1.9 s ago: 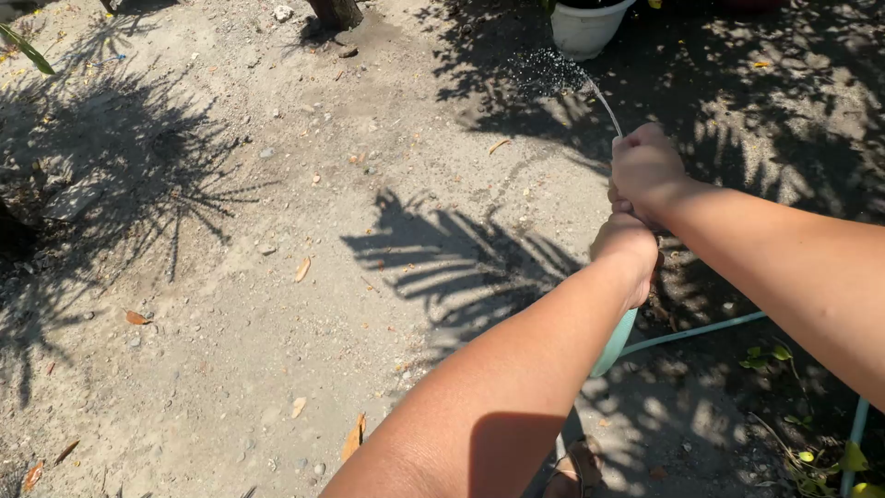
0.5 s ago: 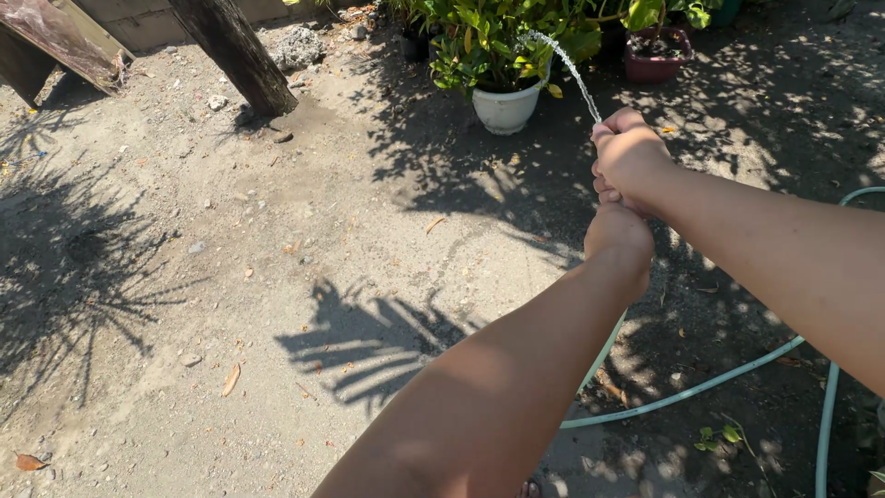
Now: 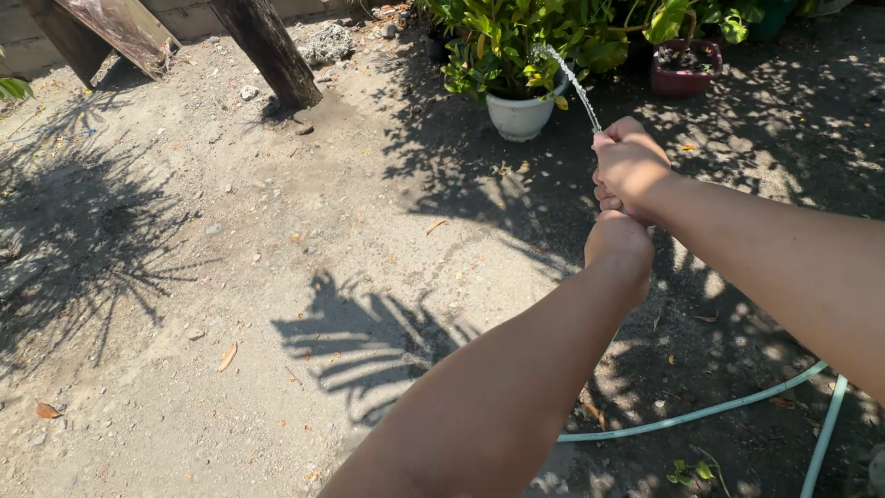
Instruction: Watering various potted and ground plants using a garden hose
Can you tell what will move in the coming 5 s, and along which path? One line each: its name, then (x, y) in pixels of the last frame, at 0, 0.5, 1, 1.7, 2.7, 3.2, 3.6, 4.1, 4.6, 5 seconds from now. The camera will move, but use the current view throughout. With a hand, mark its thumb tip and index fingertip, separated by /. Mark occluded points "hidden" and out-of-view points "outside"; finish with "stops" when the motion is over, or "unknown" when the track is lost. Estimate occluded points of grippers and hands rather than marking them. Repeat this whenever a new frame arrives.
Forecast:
light green garden hose: (622, 433) (700, 370) (658, 360) (680, 349) (642, 368) (623, 327) (636, 315) (643, 277) (791, 242) outside
left hand: (637, 241)/(646, 251) (705, 256)/(718, 266) (663, 248)/(679, 258) (707, 225)/(729, 236) (649, 244)/(677, 250) (618, 199)/(638, 218) (622, 190)/(646, 198) (657, 155)/(672, 165) (835, 126)/(850, 140) outside
right hand: (602, 134)/(594, 146) (660, 173)/(655, 186) (623, 175)/(621, 187) (676, 153)/(669, 167) (620, 187)/(614, 196) (642, 177)/(627, 188) (642, 158)/(631, 167) (671, 119)/(654, 129) outside/(871, 97) outside

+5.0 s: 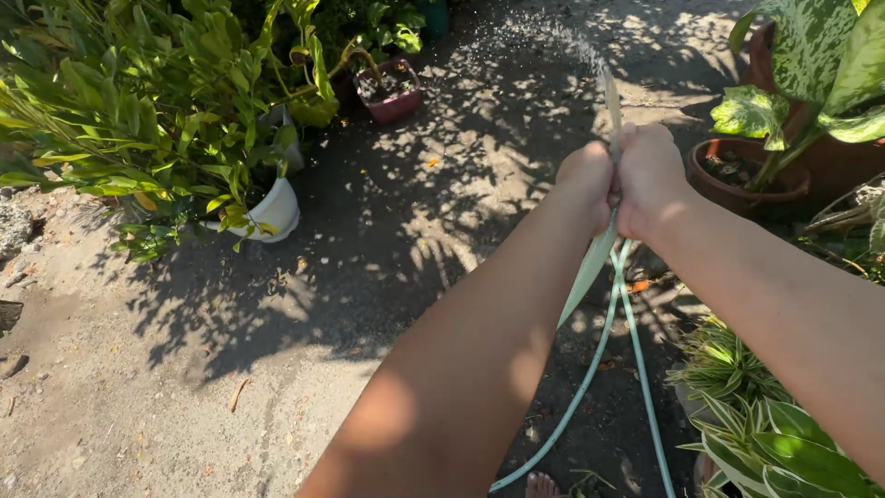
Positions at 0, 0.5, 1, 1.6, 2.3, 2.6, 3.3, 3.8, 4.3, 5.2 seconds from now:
light green garden hose: (589, 271) (677, 234) (536, 168) (524, 95) (621, 20) outside outside outside outside outside
left hand: (623, 154)/(633, 168) (746, 150)/(750, 161) (596, 88)/(607, 99) (575, 9)/(592, 19) outside outside outside outside outside outside
right hand: (652, 129)/(626, 142) (796, 132)/(792, 129) (622, 75)/(625, 74) outside outside outside outside outside outside outside

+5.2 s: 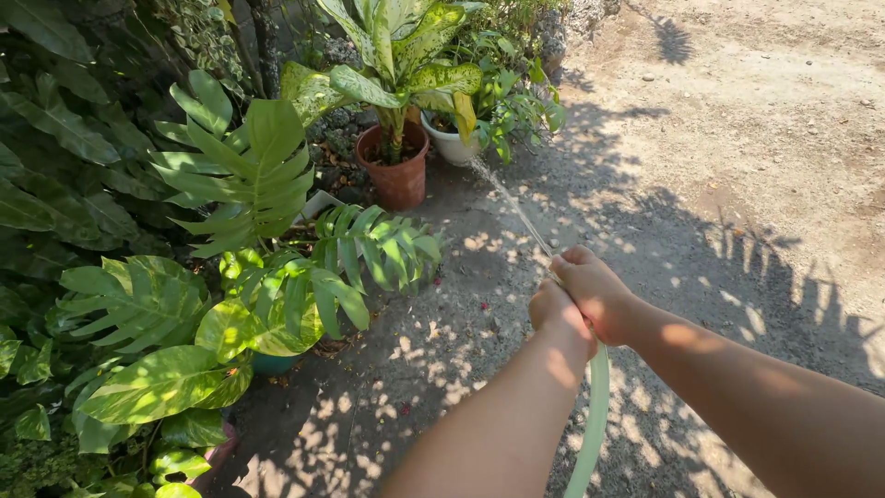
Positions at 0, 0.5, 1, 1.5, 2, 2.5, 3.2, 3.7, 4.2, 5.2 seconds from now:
light green garden hose: (597, 408) (602, 397) (612, 404) (622, 411) (654, 420) (668, 435) (675, 449) (660, 446) (619, 443) (618, 435)
left hand: (557, 280)/(573, 272) (561, 273)/(576, 267) (579, 280)/(593, 277) (594, 284)/(609, 285) (623, 291)/(635, 294) (640, 312)/(647, 312) (649, 319)/(658, 322) (618, 318)/(631, 321) (553, 328)/(569, 327) (563, 323)/(574, 324)
right hand: (557, 258)/(554, 265) (564, 250)/(560, 257) (582, 254)/(577, 259) (601, 261)/(597, 267) (622, 268)/(613, 272) (631, 280)/(622, 288) (644, 290)/(634, 297) (618, 288)/(610, 293) (550, 297)/(545, 306) (550, 291)/(546, 298)

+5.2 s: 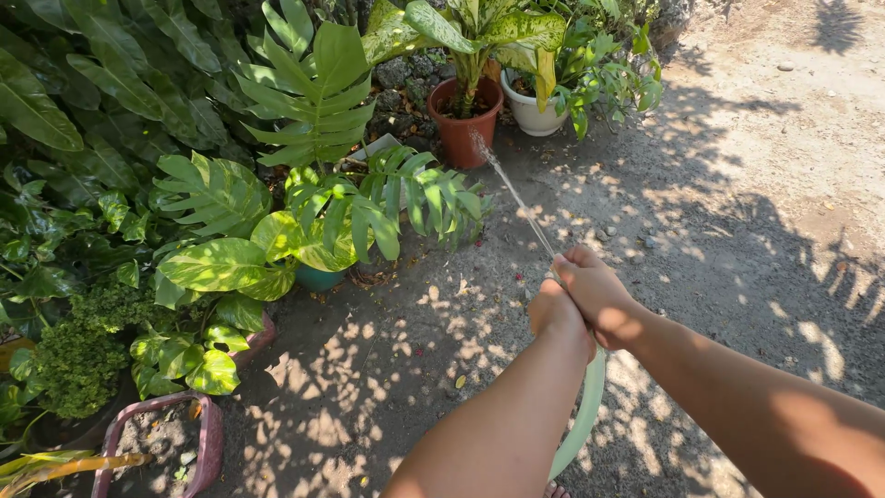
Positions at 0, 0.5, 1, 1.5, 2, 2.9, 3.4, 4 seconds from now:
light green garden hose: (588, 408) (578, 405) (561, 412) (543, 415) (548, 413) (544, 411) (567, 403) (580, 392)
left hand: (563, 289)/(576, 294) (531, 293)/(547, 294) (496, 308)/(512, 310) (474, 312)/(493, 311) (502, 306)/(515, 305) (520, 304)/(505, 309) (574, 300)/(561, 300) (571, 270)/(589, 276)
right hand: (560, 257)/(556, 264) (534, 262)/(531, 272) (491, 278)/(490, 289) (478, 285)/(480, 301) (481, 282)/(483, 297) (485, 273)/(485, 287) (542, 261)/(541, 268) (576, 234)/(569, 243)

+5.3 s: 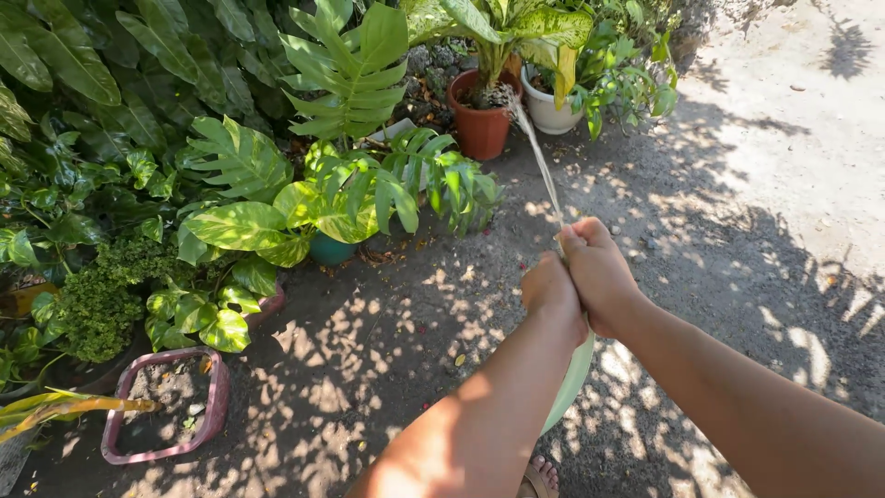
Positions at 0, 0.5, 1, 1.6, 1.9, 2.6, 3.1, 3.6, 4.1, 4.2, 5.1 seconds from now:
light green garden hose: (573, 382) (547, 405) (594, 348) (639, 313) (621, 290) (587, 278) (576, 270) (568, 266) (562, 281) (557, 287) (501, 362)
left hand: (555, 261)/(580, 272) (513, 276)/(534, 276) (552, 232)/(569, 232) (601, 191)/(615, 196) (586, 157)/(595, 165) (550, 125)/(569, 130) (537, 127)/(557, 132) (516, 133)/(536, 141) (487, 143)/(513, 155) (477, 149)/(503, 161) (392, 242)/(420, 239)
right hand: (572, 230)/(564, 239) (524, 230)/(516, 240) (552, 197)/(538, 209) (600, 161)/(582, 177) (594, 130)/(577, 147) (558, 87)/(536, 107) (554, 83)/(534, 103) (555, 81)/(534, 97) (525, 94)/(505, 111) (514, 102)/(492, 119) (395, 201)/(380, 221)

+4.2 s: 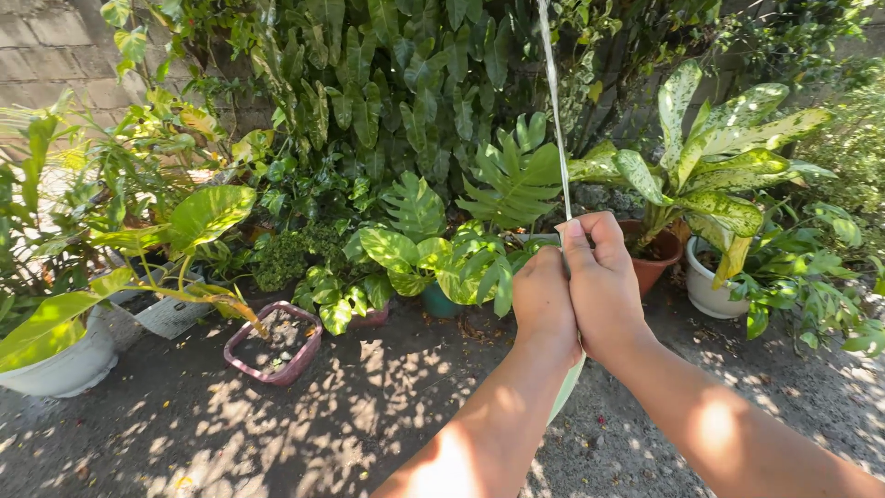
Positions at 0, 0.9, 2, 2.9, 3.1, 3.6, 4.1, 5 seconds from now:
light green garden hose: (567, 387) (487, 412) (422, 432) (479, 414) (516, 408) (579, 405) (587, 386) (654, 370)
left hand: (555, 253)/(572, 271) (461, 283)/(479, 291) (412, 292)/(431, 302) (455, 287)/(474, 296) (486, 282)/(505, 290) (536, 289)/(555, 297) (549, 274)/(568, 283) (624, 266)/(642, 273)
right hand: (584, 226)/(564, 232) (467, 248)/(453, 257) (422, 265)/(417, 276) (467, 262)/(456, 272) (496, 258)/(483, 267) (550, 257)/(534, 266) (563, 238)/(549, 249) (647, 232)/(629, 240)

